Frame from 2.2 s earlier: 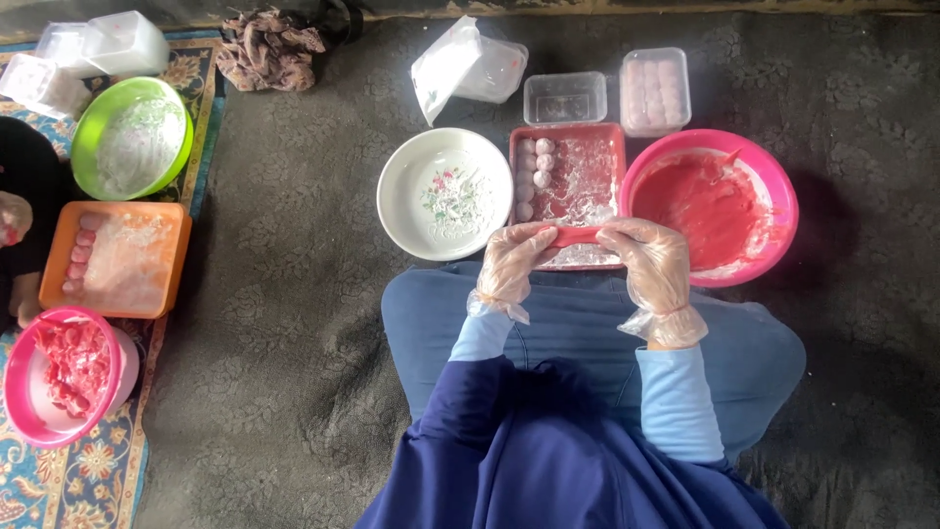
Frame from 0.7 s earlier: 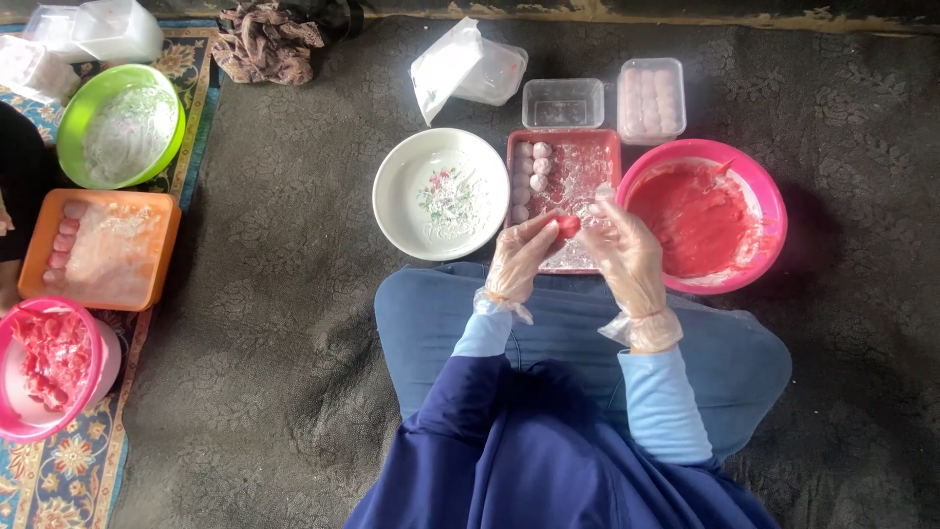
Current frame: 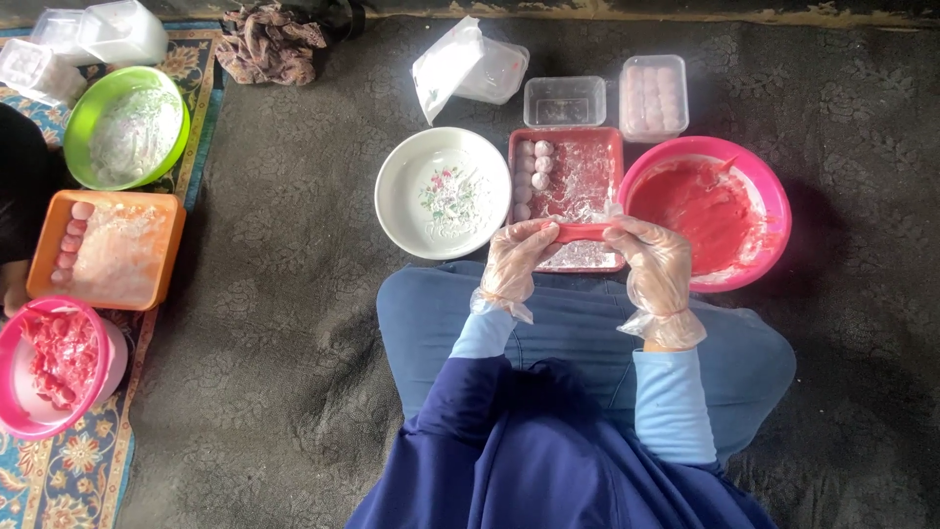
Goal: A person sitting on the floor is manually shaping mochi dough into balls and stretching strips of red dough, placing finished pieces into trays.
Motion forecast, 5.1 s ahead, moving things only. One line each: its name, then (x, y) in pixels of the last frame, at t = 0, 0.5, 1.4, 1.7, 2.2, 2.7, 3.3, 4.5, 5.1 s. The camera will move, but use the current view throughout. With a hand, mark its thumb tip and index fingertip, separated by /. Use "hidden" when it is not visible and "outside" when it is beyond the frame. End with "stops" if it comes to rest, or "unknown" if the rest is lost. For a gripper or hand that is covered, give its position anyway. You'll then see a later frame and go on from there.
piece of red mochi dough: (582, 232) (583, 226) (559, 232) (568, 230) (580, 236) (586, 230) (562, 223) (579, 227) (583, 221)
right hand: (609, 239)/(617, 223) (622, 228)/(628, 214) (558, 245)/(558, 219) (565, 243)/(569, 233) (612, 241)/(620, 229) (615, 228)/(625, 217) (575, 236)/(594, 191) (610, 228)/(621, 218) (595, 230)/(594, 200)

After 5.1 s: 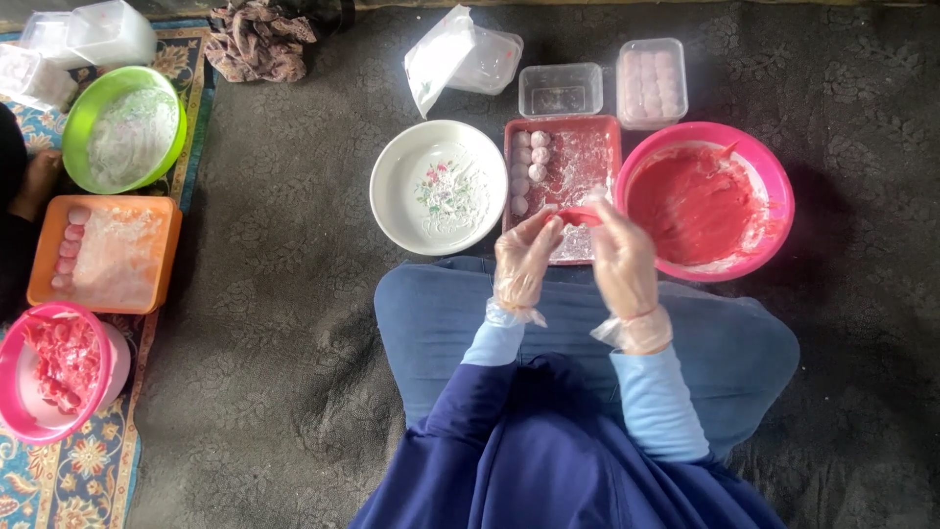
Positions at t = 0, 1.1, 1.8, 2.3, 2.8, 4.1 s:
piece of red mochi dough: (576, 216) (564, 225) (570, 219) (542, 213) (546, 231) (559, 219)
left hand: (563, 219)/(554, 206) (555, 219)/(545, 214) (533, 217)/(528, 210) (550, 220)/(540, 201) (557, 233)/(547, 220) (542, 219)/(534, 210)
right hand: (588, 226)/(586, 195) (584, 230)/(586, 217) (603, 217)/(613, 204) (559, 246)/(555, 197) (544, 245)/(549, 224) (571, 225)/(578, 209)

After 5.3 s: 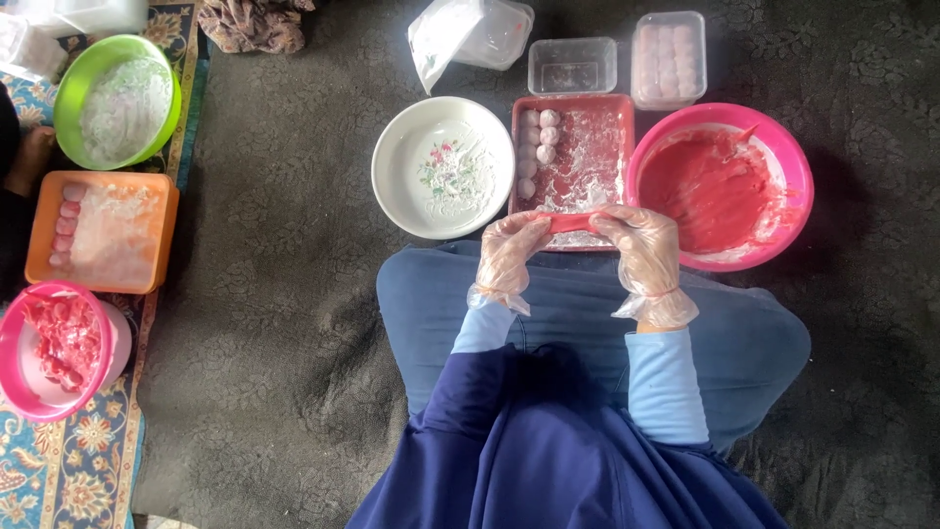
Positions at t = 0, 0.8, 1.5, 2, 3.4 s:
piece of red mochi dough: (570, 222) (542, 208) (515, 247) (529, 234) (521, 232)
left hand: (547, 221)/(541, 216) (553, 215)/(543, 197) (493, 203)/(542, 202) (462, 222)/(532, 196) (461, 235)/(521, 202)
right hand: (594, 225)/(604, 210) (557, 242)/(556, 192) (502, 255)/(511, 205) (513, 248)/(527, 191) (510, 249)/(521, 190)

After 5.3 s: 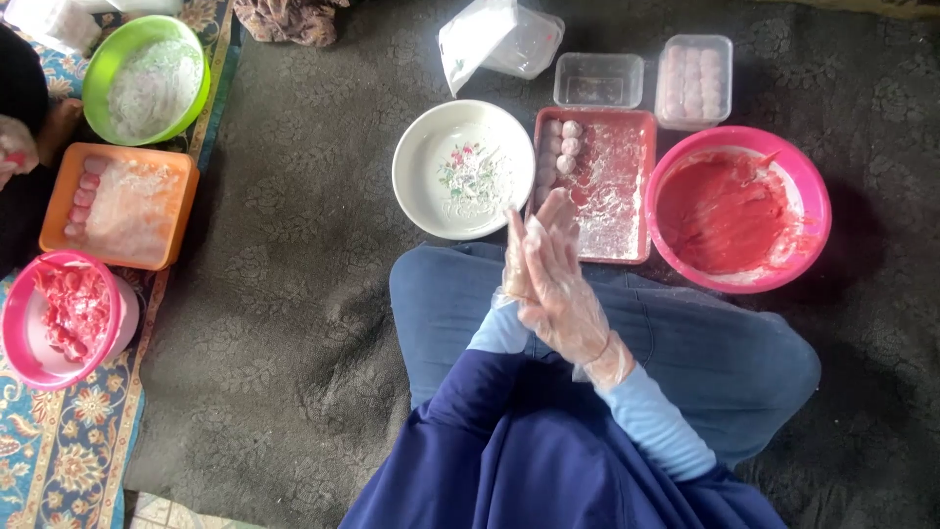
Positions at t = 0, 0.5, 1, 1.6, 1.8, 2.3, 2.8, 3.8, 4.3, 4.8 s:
left hand: (501, 218)/(532, 186) (489, 210)/(549, 185) (492, 219)/(554, 189) (499, 220)/(541, 193) (507, 216)/(541, 185) (492, 217)/(555, 194) (504, 215)/(576, 194) (496, 245)/(515, 205) (481, 222)/(547, 203) (541, 218)/(533, 200)
right hand: (522, 316)/(527, 234) (530, 300)/(544, 225) (525, 262)/(536, 190) (518, 316)/(529, 235) (521, 272)/(529, 201) (545, 253)/(561, 182) (510, 324)/(517, 241) (512, 275)/(520, 202) (528, 310)/(545, 230) (498, 269)/(501, 200)

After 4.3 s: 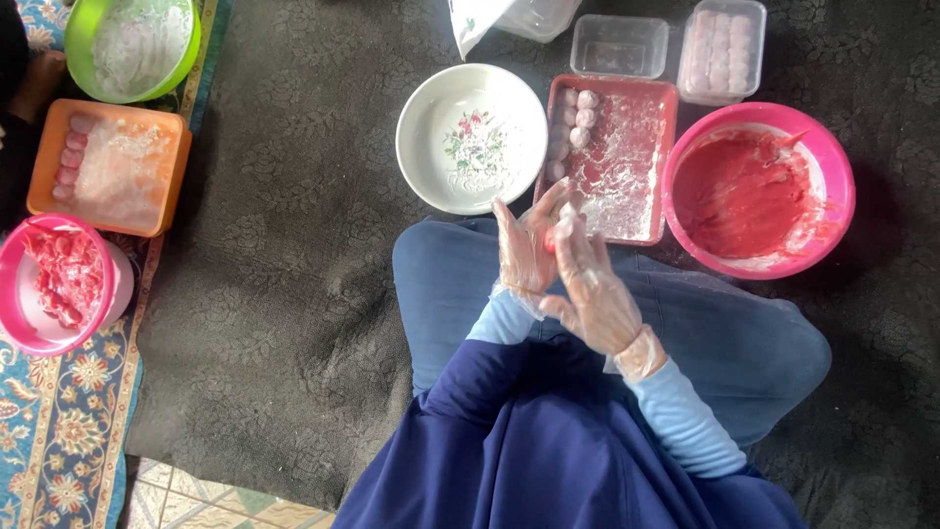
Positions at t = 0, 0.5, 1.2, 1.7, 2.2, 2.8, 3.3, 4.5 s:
piece of red mochi dough: (552, 238) hidden hidden (544, 224) (533, 236) (543, 227) (552, 219) (537, 236)
left hand: (489, 206)/(561, 186) (555, 204)/(548, 186) (496, 203)/(561, 181) (494, 208)/(551, 178) (481, 201)/(549, 175) (503, 202)/(567, 175) (479, 209)/(553, 177) (482, 207)/(552, 183)
right hand: (539, 307)/(561, 221) (508, 262)/(514, 188) (519, 336)/(530, 243) (528, 243)/(545, 171) (529, 327)/(542, 235) (512, 304)/(522, 229) (535, 267)/(563, 191) (519, 318)/(545, 226)

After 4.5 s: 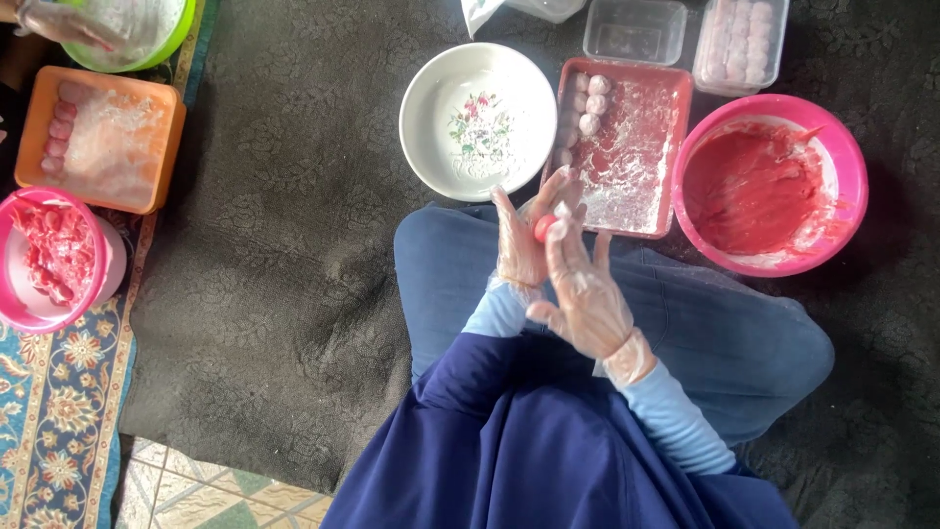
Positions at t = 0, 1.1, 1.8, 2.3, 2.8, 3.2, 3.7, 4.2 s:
piece of red mochi dough: (545, 228) (533, 232) (542, 192) (537, 176) (505, 137) (488, 132) stops
left hand: (486, 194)/(561, 169) (490, 196)/(556, 175) (472, 190)/(540, 164) (451, 168)/(482, 157) (397, 145)/(432, 141) (436, 139)/(446, 146) (512, 172)/(508, 160) (537, 185)/(534, 182)
right hand: (525, 316)/(555, 220) (520, 341)/(534, 241) (549, 212)/(553, 176) (536, 173)/(534, 168) (501, 153)/(506, 151) (505, 124)/(502, 113) (596, 181)/(593, 157) (589, 179)/(583, 157)

